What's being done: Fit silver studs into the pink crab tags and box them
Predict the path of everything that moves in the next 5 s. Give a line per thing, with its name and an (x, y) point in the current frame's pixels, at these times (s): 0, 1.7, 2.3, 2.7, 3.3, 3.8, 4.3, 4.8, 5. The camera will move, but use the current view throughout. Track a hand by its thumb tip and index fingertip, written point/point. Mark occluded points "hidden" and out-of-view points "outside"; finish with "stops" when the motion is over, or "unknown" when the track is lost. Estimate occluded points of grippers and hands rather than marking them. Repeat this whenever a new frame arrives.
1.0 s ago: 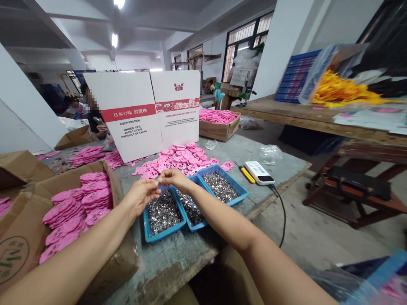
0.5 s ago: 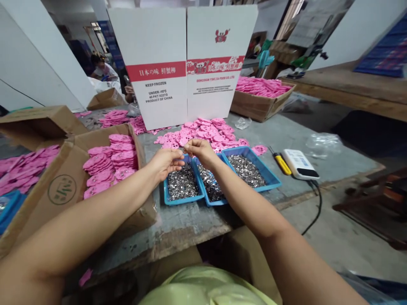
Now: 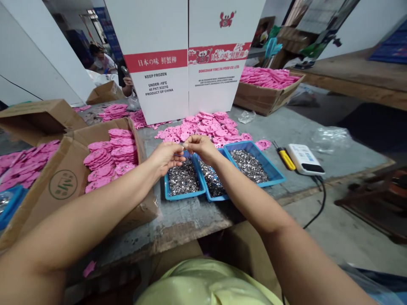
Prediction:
pink crab tag: hidden hidden (187, 163) (187, 150) (188, 149) (189, 141) (188, 142) (190, 144) (191, 140)
left hand: (182, 150)/(181, 149) (182, 148)/(181, 144) (181, 133)/(193, 146) (189, 152)/(188, 142) (187, 142)/(198, 133) (199, 159)/(192, 131) (204, 164)/(193, 134) (208, 163)/(194, 137) (204, 157)/(197, 130)
right hand: (181, 147)/(186, 147) (208, 128)/(207, 131) (185, 154)/(191, 157) (196, 154)/(198, 161) (199, 149)/(199, 156) (200, 143)/(200, 151) (196, 140)/(196, 151) (196, 142)/(196, 151) (197, 145)/(200, 148)

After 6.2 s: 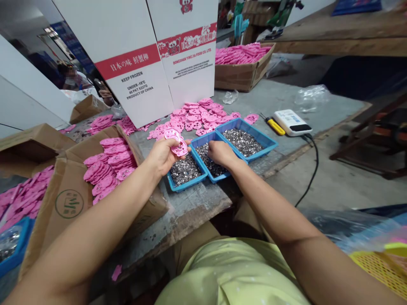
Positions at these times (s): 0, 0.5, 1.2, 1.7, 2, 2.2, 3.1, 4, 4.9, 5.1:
pink crab tag: (176, 142) (179, 143) (178, 132) (177, 133) (174, 135) (174, 136) (187, 136) (189, 138) stops
small silver stud: hidden (206, 142) (191, 144) (187, 144) (190, 140) (186, 144) hidden hidden hidden hidden
left hand: (181, 145)/(182, 134) (187, 147)/(185, 138) (192, 148)/(181, 132) (189, 148)/(179, 133) (188, 147)/(177, 132) (189, 146)/(176, 133) (196, 150)/(196, 131) (197, 151)/(197, 137) (195, 145)/(193, 136) (196, 146)/(191, 137)
right hand: (211, 150)/(208, 150) (205, 143)/(209, 144) (183, 144)/(198, 149) (177, 143)/(195, 148) (185, 136)/(196, 143) (181, 142)/(191, 146) (192, 137)/(197, 142) (193, 142)/(196, 145) (223, 124)/(220, 123) (234, 140)/(232, 140)

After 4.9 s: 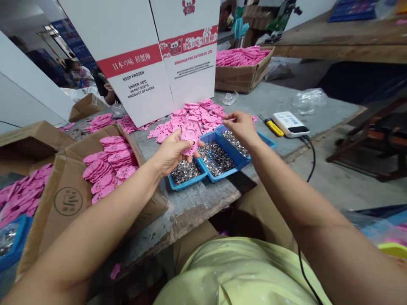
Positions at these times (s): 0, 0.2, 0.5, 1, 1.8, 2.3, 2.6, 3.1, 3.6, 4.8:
pink crab tag: (190, 137) (190, 139) (186, 138) (180, 137) (179, 138) (179, 137) (180, 133) (177, 135) (181, 132) (185, 133)
small silver stud: hidden hidden hidden hidden hidden (221, 128) (191, 142) (185, 144) (192, 135) hidden
left hand: (196, 144)/(193, 135) (197, 145)/(192, 136) (191, 146)/(189, 137) (186, 141)/(183, 136) (185, 142)/(183, 135) (187, 143)/(182, 135) (194, 144)/(182, 135) (193, 146)/(179, 135) (189, 144)/(184, 131) (188, 143)/(188, 127)
right hand: (223, 125)/(220, 124) (233, 140)/(232, 140) (232, 139)/(230, 140) (234, 133)/(229, 133) (234, 131)/(228, 130) (218, 124)/(224, 131) (187, 144)/(196, 147) (186, 143)/(189, 146) (192, 135)/(195, 139) (189, 136)/(194, 137)

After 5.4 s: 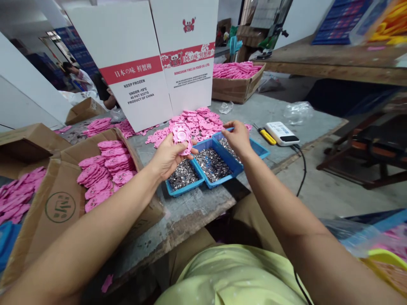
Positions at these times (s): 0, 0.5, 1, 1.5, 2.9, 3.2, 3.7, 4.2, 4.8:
small silver stud: hidden hidden hidden hidden (187, 148) (186, 151) (185, 147) (190, 137) hidden
left hand: (190, 145)/(186, 135) (184, 146)/(182, 137) (176, 135)/(182, 135) (178, 136)/(180, 135) (192, 152)/(184, 145) (191, 152)/(184, 145) (192, 151)/(179, 142) (179, 127)/(181, 131) (188, 146)/(182, 118)
right hand: (222, 131)/(221, 129) (229, 147)/(228, 147) (228, 143)/(227, 143) (230, 141)/(225, 141) (191, 146)/(193, 150) (189, 149)/(191, 153) (182, 148)/(189, 147) (189, 138)/(196, 144) (190, 137)/(195, 144)

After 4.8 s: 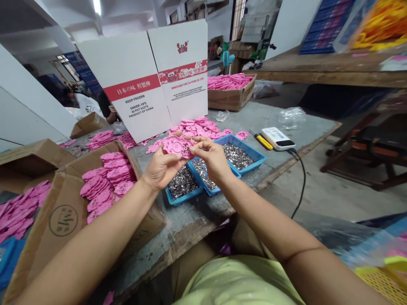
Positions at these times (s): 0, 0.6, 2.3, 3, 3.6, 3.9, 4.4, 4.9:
pink crab tag: (177, 147) (179, 147) (168, 141) hidden hidden hidden hidden hidden
left hand: (185, 156)/(179, 130) (187, 157)/(180, 129) (174, 148)/(167, 138) (105, 156)/(104, 157) (109, 157)/(109, 155) (108, 158)/(108, 156) (163, 146)/(162, 141) (179, 156)/(176, 151)
right hand: (188, 147)/(193, 153) (187, 150)/(194, 153) (205, 178)/(207, 179) (203, 179)/(205, 181) (202, 179)/(204, 182) (202, 178)/(204, 181) (202, 165)/(201, 165) (192, 152)/(194, 148)

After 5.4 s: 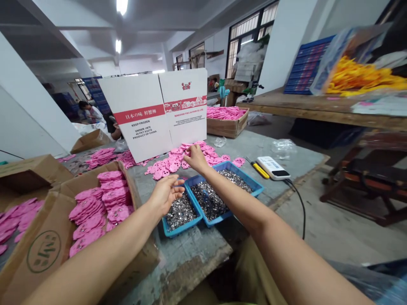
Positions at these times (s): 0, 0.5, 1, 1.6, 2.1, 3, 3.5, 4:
pink crab tag: (187, 149) (160, 173) (160, 177) (161, 177) (161, 178) (169, 178) (170, 180) (172, 181)
left hand: (176, 178)/(177, 176) (160, 172)/(160, 169) (160, 176)/(164, 172) (161, 177)/(164, 172) (161, 176)/(164, 172) (182, 185)/(174, 176) (184, 187)/(176, 179) (186, 186)/(176, 179)
right hand: (186, 157)/(186, 153) (178, 180)/(175, 175) (177, 205)/(177, 207) (177, 200)/(172, 201) (176, 200)/(173, 201) (180, 182)/(176, 181) (181, 182)/(176, 183) (181, 182)/(185, 184)

